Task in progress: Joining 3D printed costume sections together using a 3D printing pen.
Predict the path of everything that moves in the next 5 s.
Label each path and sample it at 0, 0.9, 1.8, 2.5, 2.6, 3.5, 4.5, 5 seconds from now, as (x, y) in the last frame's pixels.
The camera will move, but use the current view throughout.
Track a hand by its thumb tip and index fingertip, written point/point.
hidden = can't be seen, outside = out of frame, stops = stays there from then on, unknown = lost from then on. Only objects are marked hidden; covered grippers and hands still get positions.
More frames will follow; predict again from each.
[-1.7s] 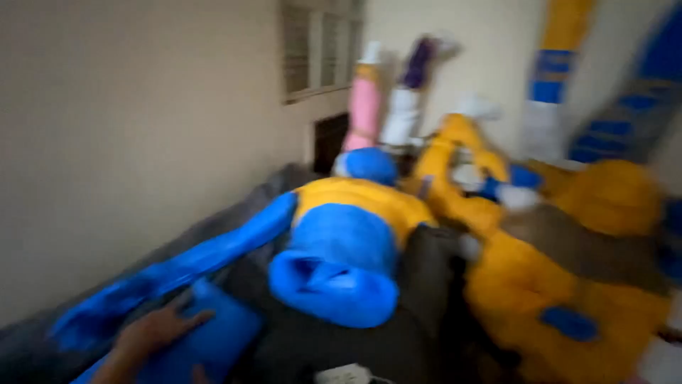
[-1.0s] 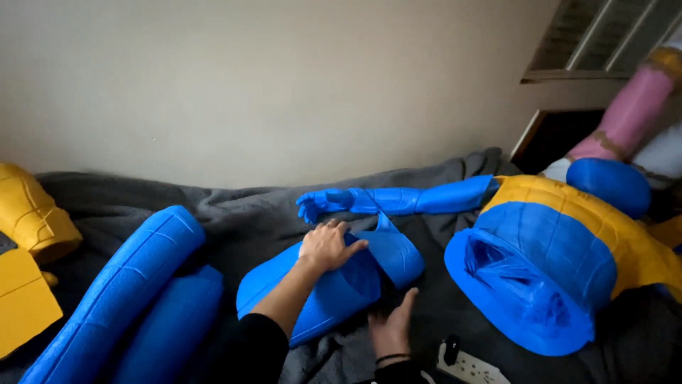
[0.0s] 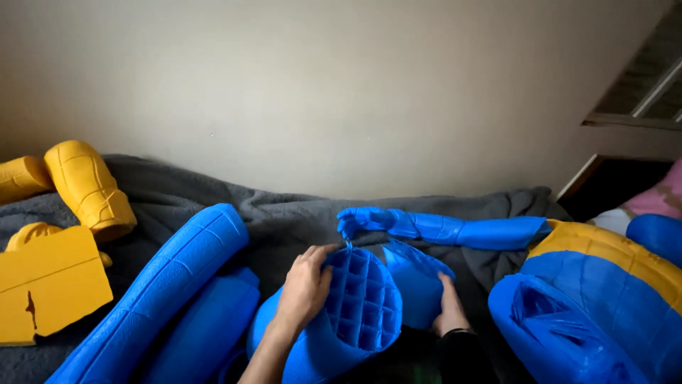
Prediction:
large rounded blue printed section: (328, 325) (349, 340) (334, 360) (337, 370) (339, 373) (339, 381) (345, 378) (353, 362)
jagged blue printed section: (418, 279) (435, 246) (380, 251) (358, 262) (361, 262) (347, 264) (344, 264) (349, 240)
left hand: (327, 271)/(335, 247) (308, 273)/(293, 249) (323, 304)/(304, 261) (315, 271)/(313, 250) (315, 270)/(310, 248) (307, 278)/(300, 254) (330, 294)/(307, 251) (330, 292)/(307, 235)
right hand: (445, 270)/(432, 281) (500, 257)/(466, 237) (421, 241)/(400, 235) (400, 263)/(395, 248) (393, 275)/(398, 251) (401, 287)/(401, 261) (378, 316)/(398, 263) (387, 309)/(406, 256)

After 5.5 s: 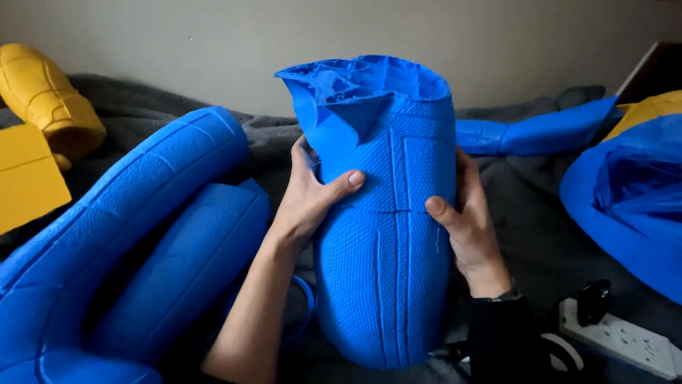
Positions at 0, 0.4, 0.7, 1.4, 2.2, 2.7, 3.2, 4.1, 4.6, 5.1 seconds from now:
left hand: (362, 180)/(317, 130) (364, 171)/(320, 119) (363, 174)/(318, 128) (358, 184)/(321, 127) (360, 193)/(313, 118) (365, 195)/(304, 122) (359, 194)/(312, 122) (356, 200)/(315, 123) (358, 198)/(320, 127) (358, 174)/(288, 107)
right hand: (430, 204)/(446, 143) (437, 202)/(455, 140) (435, 201)/(451, 144) (451, 197)/(446, 144) (450, 178)/(475, 121) (363, 126)/(402, 97) (370, 128)/(410, 104) (374, 135)/(413, 105) stops

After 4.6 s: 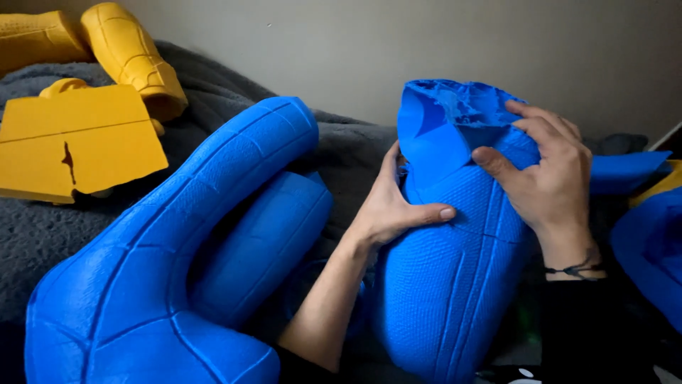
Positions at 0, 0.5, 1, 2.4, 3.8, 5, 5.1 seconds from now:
large rounded blue printed section: (448, 301) (457, 306) (480, 324) (504, 306) (522, 276) (510, 279) (511, 279)
jagged blue printed section: (467, 158) (475, 161) (482, 189) (502, 183) (521, 164) stops
left hand: (451, 215)/(407, 136) (458, 192)/(394, 112) (599, 166)/(541, 122) (579, 160)/(543, 133) (581, 145)/(537, 117) (576, 145)/(537, 117) (575, 146)/(536, 118)
right hand: (473, 154)/(514, 134) (475, 157)/(519, 133) (496, 171)/(528, 144) (529, 369)/outside (566, 204)/(497, 184) (537, 206)/(494, 187) (539, 207)/(495, 187)

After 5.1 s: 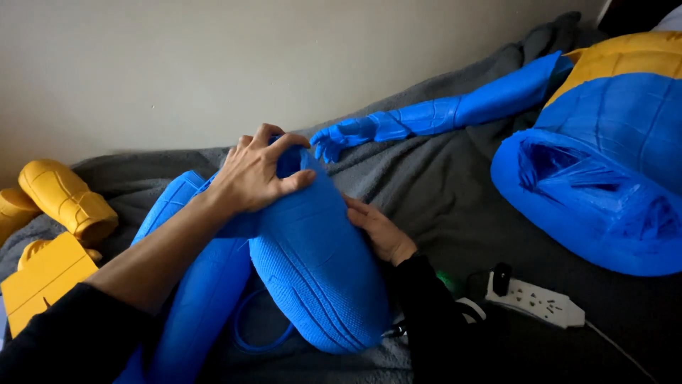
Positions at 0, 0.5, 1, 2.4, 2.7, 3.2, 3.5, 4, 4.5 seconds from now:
large rounded blue printed section: (325, 290) (326, 294) (325, 295) (307, 303) (319, 301) stops
right hand: (349, 211)/(331, 195) (349, 211)/(332, 192) (345, 217)/(336, 193) (289, 265)/(348, 195) (322, 255)/(332, 194) (321, 256)/(330, 198) (323, 257)/(334, 196) stops

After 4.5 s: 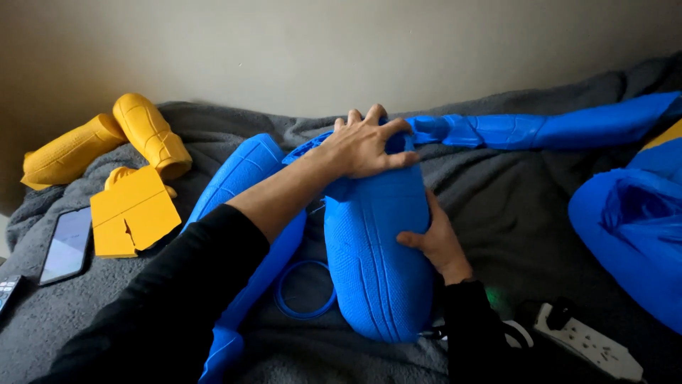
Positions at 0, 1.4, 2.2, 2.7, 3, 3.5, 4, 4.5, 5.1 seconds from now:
large rounded blue printed section: (380, 285) (387, 288) (394, 273) stops
jagged blue printed section: (371, 190) (381, 190) (387, 180) stops
black and white 3D pen: (515, 334) (515, 334) (493, 324) (526, 320) (535, 266) (507, 238) (504, 235) (499, 246) (495, 249)
left hand: (415, 159)/(407, 128) (422, 149)/(426, 125) (430, 147)/(419, 117) (430, 146)/(418, 118) (428, 144)/(416, 116) (430, 147)/(420, 118) (431, 148)/(421, 120) (430, 148)/(420, 120) (425, 154)/(431, 131)
right hand: (397, 239)/(414, 183) (437, 207)/(430, 189) (463, 318)/(464, 348) (495, 313)/(495, 327) (490, 252)/(497, 247) (464, 224)/(469, 212) (461, 222)/(471, 212) (455, 226)/(460, 218) (449, 230)/(453, 224)

